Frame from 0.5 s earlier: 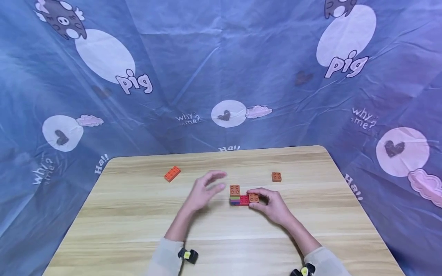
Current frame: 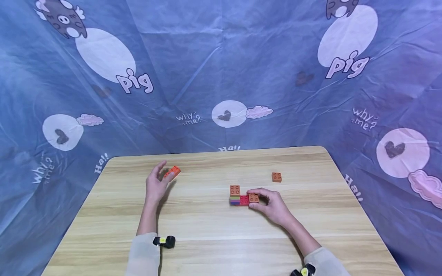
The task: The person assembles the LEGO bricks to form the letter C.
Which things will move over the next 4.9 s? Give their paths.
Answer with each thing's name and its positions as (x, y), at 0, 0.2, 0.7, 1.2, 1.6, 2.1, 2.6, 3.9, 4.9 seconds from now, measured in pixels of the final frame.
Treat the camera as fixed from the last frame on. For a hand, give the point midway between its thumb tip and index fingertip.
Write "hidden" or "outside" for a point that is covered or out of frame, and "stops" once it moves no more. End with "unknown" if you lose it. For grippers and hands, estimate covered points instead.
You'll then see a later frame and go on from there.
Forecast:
long orange LEGO brick: (173, 173) (173, 173) (174, 172) (197, 165) (224, 174) (241, 186) (244, 188) stops
left hand: (173, 168) (171, 173) (174, 173) (195, 168) (222, 176) (242, 187) (245, 190) stops
right hand: (253, 201) (253, 201) (253, 201) (253, 201) (253, 200) (261, 194) (259, 197) stops

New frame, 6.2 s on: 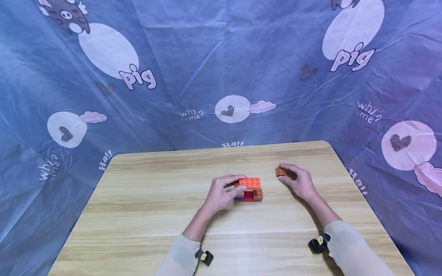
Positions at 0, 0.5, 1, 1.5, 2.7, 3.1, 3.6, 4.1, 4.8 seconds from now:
small brown square LEGO brick: (280, 172) (278, 176) (264, 188) (261, 188) (261, 187) (260, 187) stops
right hand: (285, 172) (282, 177) (267, 190) (264, 189) (264, 188) (264, 188) (265, 187) (264, 184) (262, 184)

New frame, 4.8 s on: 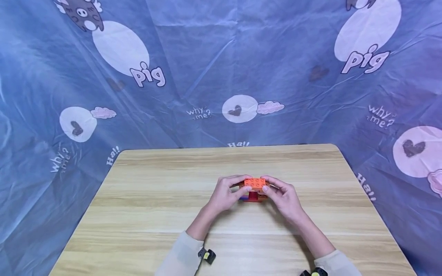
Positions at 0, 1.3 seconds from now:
left hand: (257, 185) (246, 183)
right hand: (268, 185) (263, 194)

